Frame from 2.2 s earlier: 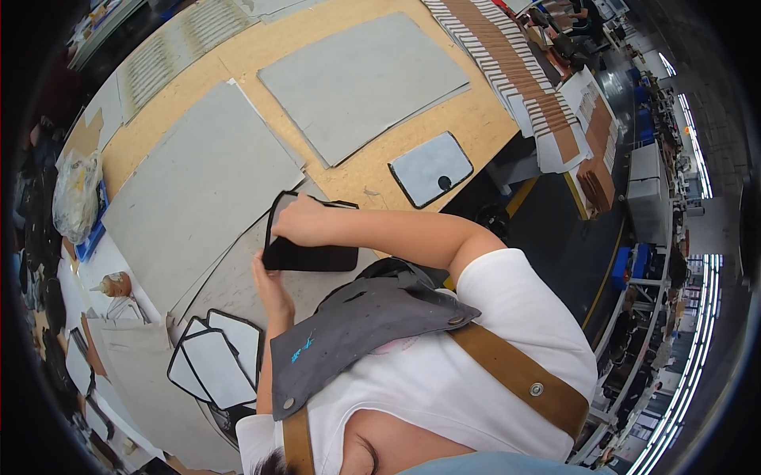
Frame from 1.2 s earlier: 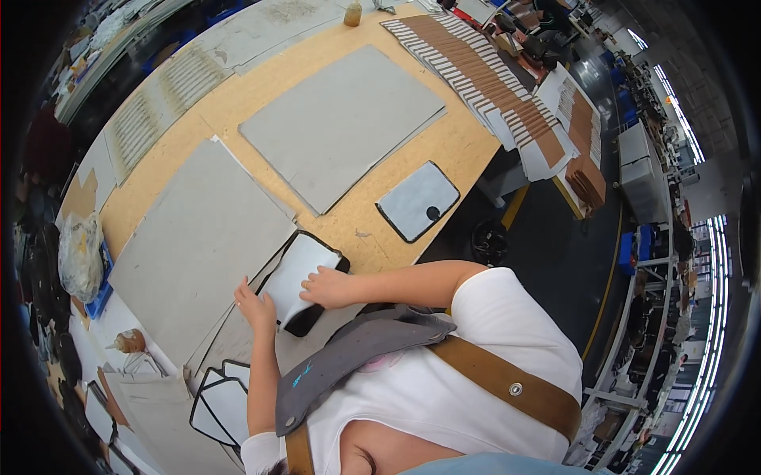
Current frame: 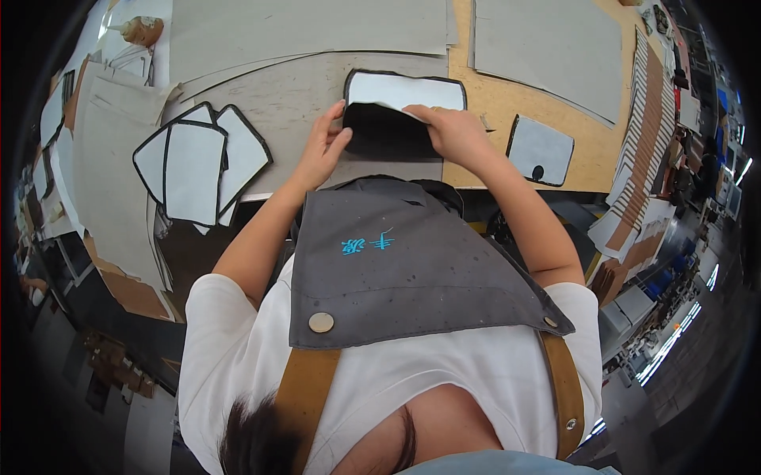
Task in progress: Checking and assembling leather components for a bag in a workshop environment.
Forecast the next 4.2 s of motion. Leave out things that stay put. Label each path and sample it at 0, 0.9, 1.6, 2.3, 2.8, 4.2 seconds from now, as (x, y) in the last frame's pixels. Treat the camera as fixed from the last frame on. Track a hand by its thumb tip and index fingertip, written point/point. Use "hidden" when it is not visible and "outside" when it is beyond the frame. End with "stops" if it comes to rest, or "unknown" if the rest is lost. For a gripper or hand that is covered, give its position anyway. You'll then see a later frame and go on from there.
black leather panel with white inner backing: (398, 119) (405, 164) stops
left hand: (345, 133)/(341, 103) (361, 151)/(359, 137) (360, 148)/(369, 131) (360, 147)/(369, 129) (359, 147)/(368, 128) (365, 155)/(375, 135)
right hand: (430, 125)/(409, 112) (396, 139)/(400, 140) (391, 134)/(397, 132) stops

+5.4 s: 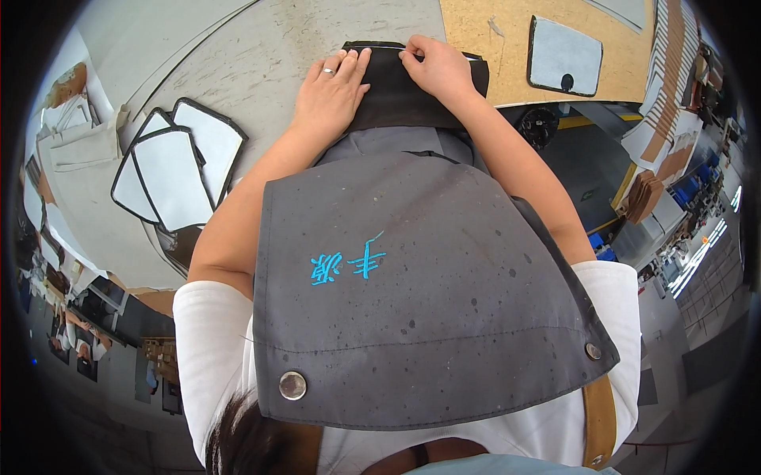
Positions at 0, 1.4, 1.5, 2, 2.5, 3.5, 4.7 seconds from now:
left hand: (365, 84)/(368, 49) (394, 75)/(397, 44) (395, 78)/(399, 48) (398, 91)/(409, 62) (402, 89)/(417, 64) (427, 94)/(446, 66) (430, 91)/(445, 79)
right hand: (402, 55)/(410, 55) (431, 53)/(436, 54) (431, 54)/(435, 54) (430, 54)/(432, 52) (452, 61)/(469, 60) (454, 71)/(458, 69) (463, 71)/(465, 76)

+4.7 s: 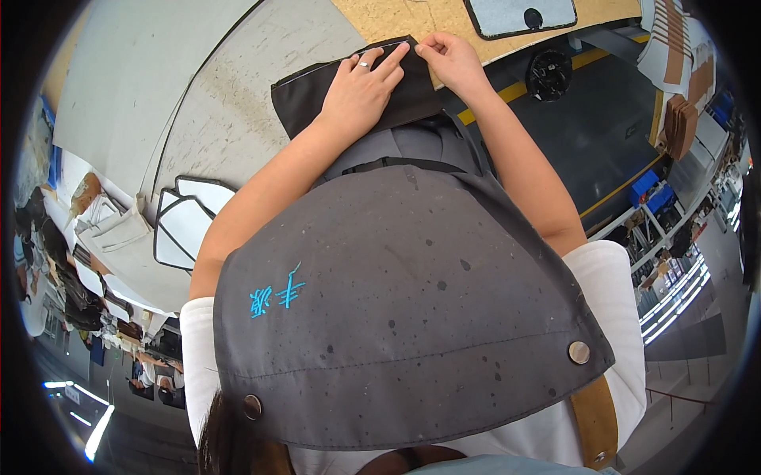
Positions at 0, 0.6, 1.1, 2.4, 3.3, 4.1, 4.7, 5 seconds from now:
black leather panel with white inner backing: (354, 93) (356, 89) (353, 92) (353, 95) (339, 102) (335, 84) (270, 131) (262, 127)
left hand: (385, 85)/(394, 68) (386, 83)/(393, 69) (379, 82)/(389, 68) (348, 105)/(359, 73) (303, 109)/(300, 81) (388, 117)/(389, 90) (213, 144)/(197, 121) (204, 140)/(187, 115)
right hand: (416, 49)/(421, 53) (464, 26)/(472, 19) (427, 63)/(411, 44) (399, 81)/(372, 62) (380, 64)/(367, 45) (397, 83)/(405, 109) (367, 48)/(351, 34) (356, 58)/(348, 44)

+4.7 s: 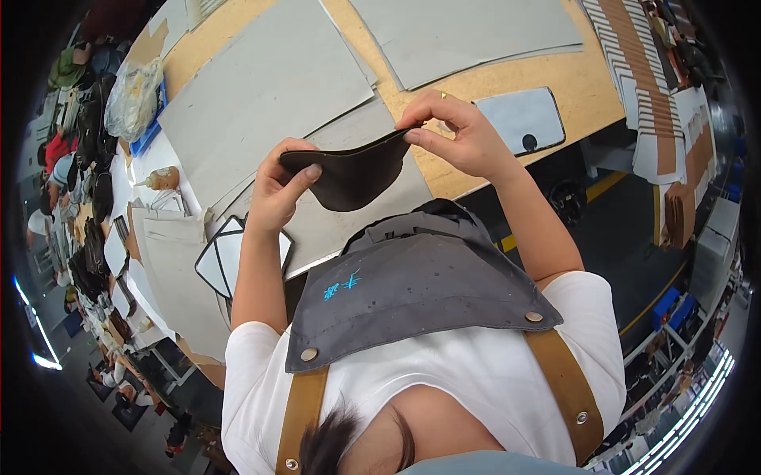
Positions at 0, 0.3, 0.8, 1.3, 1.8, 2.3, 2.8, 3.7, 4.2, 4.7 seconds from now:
black leather panel with white inner backing: (354, 172) (353, 166) (360, 170) (354, 168) (359, 175) (373, 164) (377, 195) (358, 169) stops
left hand: (318, 170)/(315, 154) (316, 164)/(312, 147) (323, 159)/(317, 138) (329, 164)/(323, 147) (338, 163)/(340, 154) (342, 159)/(346, 147) (349, 171)/(351, 160) (368, 163)/(363, 151) (377, 166)/(372, 158) (370, 160)/(362, 150)
right hand: (411, 141)/(405, 132) (405, 142)/(403, 134) (405, 145)/(402, 135) (402, 149)/(397, 142) (401, 149)/(401, 143) (408, 150)/(405, 144) (414, 141)/(404, 134) (391, 155)/(398, 145) (392, 160)/(397, 154) (403, 152)/(406, 141)

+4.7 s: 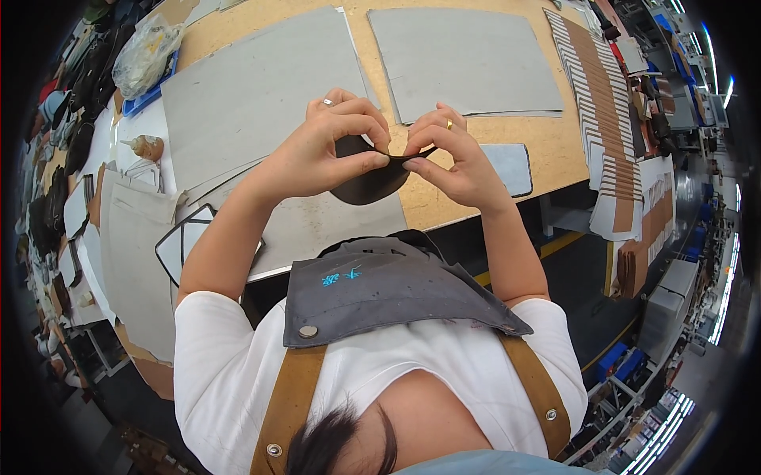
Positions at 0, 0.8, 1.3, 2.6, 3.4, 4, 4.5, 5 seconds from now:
black leather panel with white inner backing: (369, 177) (360, 176) (377, 141) (367, 148) (371, 149) (388, 167) (379, 180) (367, 185)
left hand: (383, 167)/(377, 157) (382, 150)/(376, 143) (357, 103)/(345, 53) (337, 139)/(341, 132) (352, 129)/(354, 126) (354, 145)/(361, 141) (363, 154)/(370, 149) (374, 165)/(376, 156)
right hand: (408, 168)/(414, 159) (400, 158)/(405, 152) (437, 127)/(441, 125) (416, 132)/(411, 120) (421, 134)/(420, 126) (419, 156)/(418, 146) (413, 164)/(415, 157) (398, 170)/(401, 162)

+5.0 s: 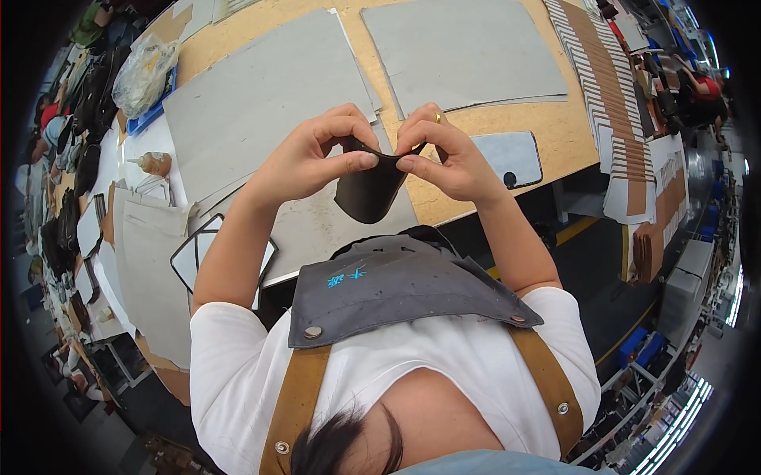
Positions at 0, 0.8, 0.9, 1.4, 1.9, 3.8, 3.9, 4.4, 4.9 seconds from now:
black leather panel with white inner backing: (370, 186) (335, 199) (331, 200) (306, 216) (308, 231) (296, 203) (303, 206) (313, 236) (374, 154)
left hand: (375, 166)/(376, 156) (339, 182)/(335, 172) (331, 184)/(327, 174) (326, 203)/(322, 194) (305, 198)/(301, 190) (309, 206)/(303, 200) (309, 205)/(302, 199) (319, 215)/(314, 207) (300, 175)/(298, 149)
right hand: (400, 169)/(402, 160) (377, 172)/(379, 165) (365, 176)/(365, 169) (341, 193)/(340, 188) (358, 186)/(345, 184) (335, 192)/(331, 182) (335, 192)/(333, 184) (343, 193)/(341, 185) (410, 188)/(398, 185)

